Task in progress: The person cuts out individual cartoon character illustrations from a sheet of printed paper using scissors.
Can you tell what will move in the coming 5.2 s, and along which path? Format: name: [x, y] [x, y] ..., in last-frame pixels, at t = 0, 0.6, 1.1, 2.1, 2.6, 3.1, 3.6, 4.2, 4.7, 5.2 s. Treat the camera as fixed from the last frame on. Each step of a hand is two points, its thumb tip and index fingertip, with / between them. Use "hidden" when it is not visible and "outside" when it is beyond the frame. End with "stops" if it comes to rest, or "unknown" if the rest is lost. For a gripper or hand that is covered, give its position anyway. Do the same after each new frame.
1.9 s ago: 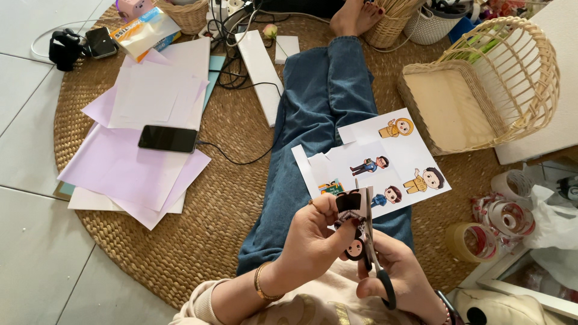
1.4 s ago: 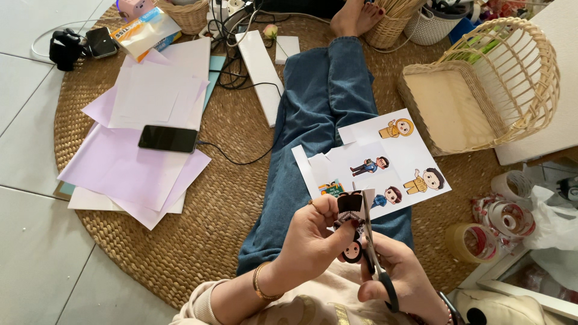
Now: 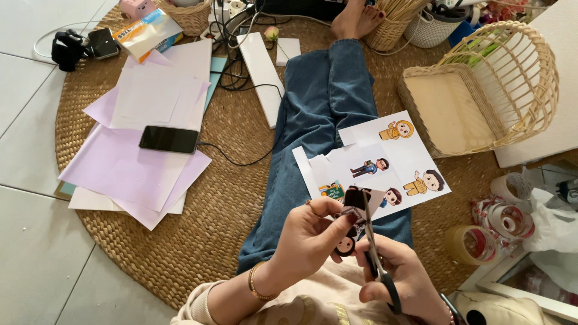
paper cutout of a character in a black hijab: [352, 221] [354, 215] [354, 215] [356, 215] [356, 217] [356, 219] [355, 223] [356, 224] [358, 226] [358, 231]
left hand: [354, 221]/[350, 223] [359, 222]/[350, 237] [359, 224]/[350, 237] [357, 227]/[348, 239] [356, 227]/[345, 240] [355, 230]/[336, 242] [355, 234]/[339, 244] [357, 237]/[342, 247] [354, 225]/[349, 236] [357, 224]/[344, 240]
right hand: [358, 295]/[350, 257] [355, 296]/[352, 258] [358, 295]/[359, 266] [360, 301]/[353, 264] [360, 303]/[353, 264] [361, 306]/[350, 261] [366, 309]/[350, 265] [360, 311]/[350, 264] [366, 309]/[349, 263] [389, 310]/[350, 266]

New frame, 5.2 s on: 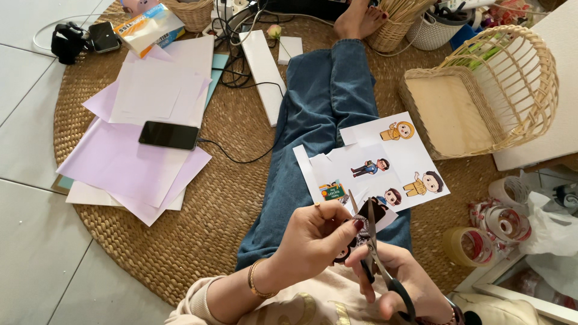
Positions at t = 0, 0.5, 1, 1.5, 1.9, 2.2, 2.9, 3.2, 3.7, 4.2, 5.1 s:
paper cutout of a character in a black hijab: [360, 230] [362, 231] [366, 234] [369, 234] [367, 236] [368, 237] [368, 237] [367, 238] [366, 239] [364, 240] [359, 243]
left hand: [359, 223]/[346, 238] [363, 225]/[353, 245] [365, 228]/[347, 252] [368, 230]/[353, 253] [365, 227]/[351, 237] [360, 224]/[341, 238] [360, 225]/[342, 238] [359, 225]/[342, 238] [358, 225]/[342, 238] [358, 226]/[343, 236] [357, 226]/[334, 240]
right hand: [390, 308]/[351, 265] [399, 305]/[359, 266] [398, 301]/[366, 274] [400, 302]/[356, 264] [391, 304]/[353, 262] [395, 305]/[352, 260] [387, 303]/[353, 254] [371, 301]/[354, 256] [372, 299]/[354, 261] [368, 300]/[354, 261] [365, 308]/[353, 265]

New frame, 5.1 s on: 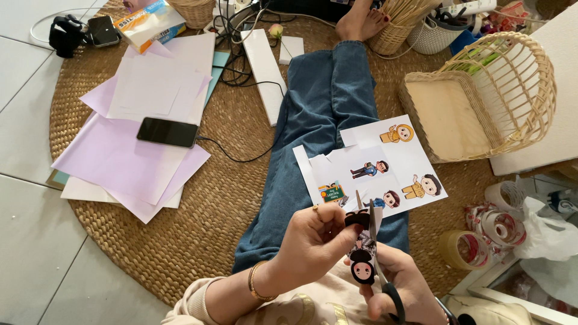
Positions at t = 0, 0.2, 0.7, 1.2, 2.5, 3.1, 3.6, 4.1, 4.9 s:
black-handled scissors: [374, 253] [374, 253] [375, 252] [377, 252] [377, 250] [378, 249] [378, 249] [377, 249] [407, 225]
paper cutout of a character in a black hijab: [361, 245] [362, 244] [363, 246] [365, 247] [367, 248] [367, 249] [367, 249] [368, 249] [360, 225]
left hand: [359, 228]/[336, 241] [359, 229]/[334, 241] [361, 230]/[340, 241] [363, 231]/[345, 241] [364, 232]/[344, 244] [364, 232]/[344, 245] [364, 233]/[343, 246] [364, 233]/[342, 246] [355, 214]/[342, 226]
right hand: [364, 310]/[352, 266] [365, 309]/[350, 264] [376, 309]/[348, 264] [377, 309]/[348, 264] [364, 293]/[367, 277] [359, 299]/[363, 274] [352, 296]/[366, 275] [353, 294]/[370, 273] [382, 243]/[380, 223]

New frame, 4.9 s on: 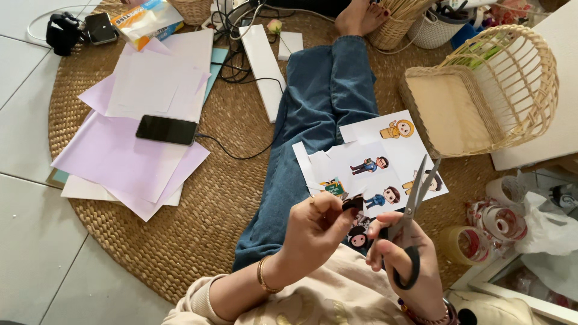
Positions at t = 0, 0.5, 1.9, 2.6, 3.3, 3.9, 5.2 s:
black-handled scissors: [406, 221] [401, 221] [367, 235] [373, 236] [374, 236] [375, 240] [371, 248]
paper cutout of a character in a black hijab: [359, 222] [361, 230] [347, 213] [358, 232] [360, 234] [355, 237] [341, 242]
left hand: [353, 211]/[340, 223] [360, 216]/[362, 227] [354, 212]/[346, 229] [358, 218]/[341, 237] [362, 225]/[349, 240] [363, 226]/[353, 243] [356, 231]/[322, 237]
right hand: [382, 240]/[379, 220] [372, 241]/[375, 223] [363, 277]/[350, 239] [368, 276]/[352, 217] [366, 277]/[352, 221] [371, 283]/[354, 226] [366, 292]/[357, 260]

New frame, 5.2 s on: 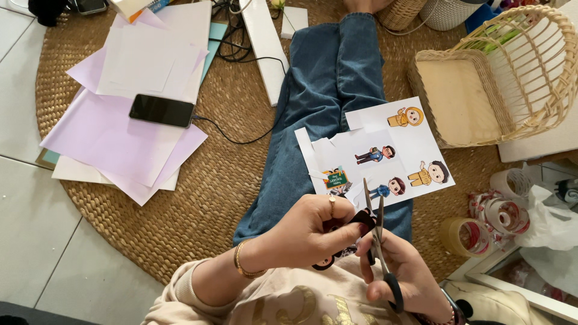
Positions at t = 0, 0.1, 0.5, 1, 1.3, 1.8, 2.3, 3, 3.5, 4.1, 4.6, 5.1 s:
black-handled scissors: [377, 246] [378, 246] [377, 246] [376, 247] [376, 247] [375, 247] [376, 246] [403, 204] [396, 203] [422, 205] [388, 200] [349, 254]
paper cutout of a character in a black hijab: [348, 240] [348, 240] [346, 241] [343, 241] [341, 242] [341, 243] [344, 241] [349, 241] [343, 236] [364, 229] [338, 199] [322, 188]
left hand: [363, 228]/[327, 234] [364, 229]/[328, 234] [362, 229]/[327, 235] [361, 229]/[324, 232] [361, 231]/[323, 233] [361, 233]/[324, 235] [359, 229]/[328, 236] [361, 244]/[336, 241] unknown
right hand: [372, 292]/[361, 256] [371, 292]/[361, 257] [373, 295]/[361, 257] [369, 294]/[362, 259] [369, 298]/[359, 258] [368, 300]/[359, 258] [378, 303]/[357, 256] [376, 232]/[385, 210] [375, 223]/[379, 206] [397, 224]/[399, 207] [364, 220]/[371, 207] [347, 301]/[329, 254]

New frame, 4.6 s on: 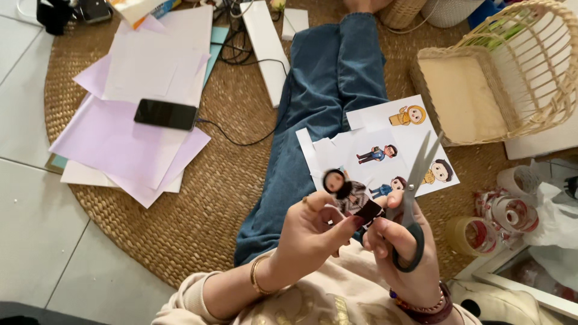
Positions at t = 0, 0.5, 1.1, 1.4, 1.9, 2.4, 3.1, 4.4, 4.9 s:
black-handled scissors: [408, 200] [367, 258] [369, 254] [369, 253] [368, 251] [369, 251] [371, 252] stops
paper cutout of a character in a black hijab: [354, 198] [341, 186] [357, 193] stops
left hand: [356, 219]/[344, 227] [347, 207]/[329, 222] [358, 218]/[337, 225] [358, 217]/[337, 225] [360, 214]/[340, 226] [360, 216]/[340, 227] [359, 213]/[341, 226] [358, 214]/[336, 226] [359, 215]/[333, 227]
right hand: [382, 221]/[389, 207] [368, 309]/[343, 256] [373, 309]/[344, 260] [374, 310]/[345, 259] [374, 308]/[345, 256] [375, 308]/[346, 256] [377, 309]/[349, 255] [385, 306]/[351, 260] [388, 304]/[351, 259]

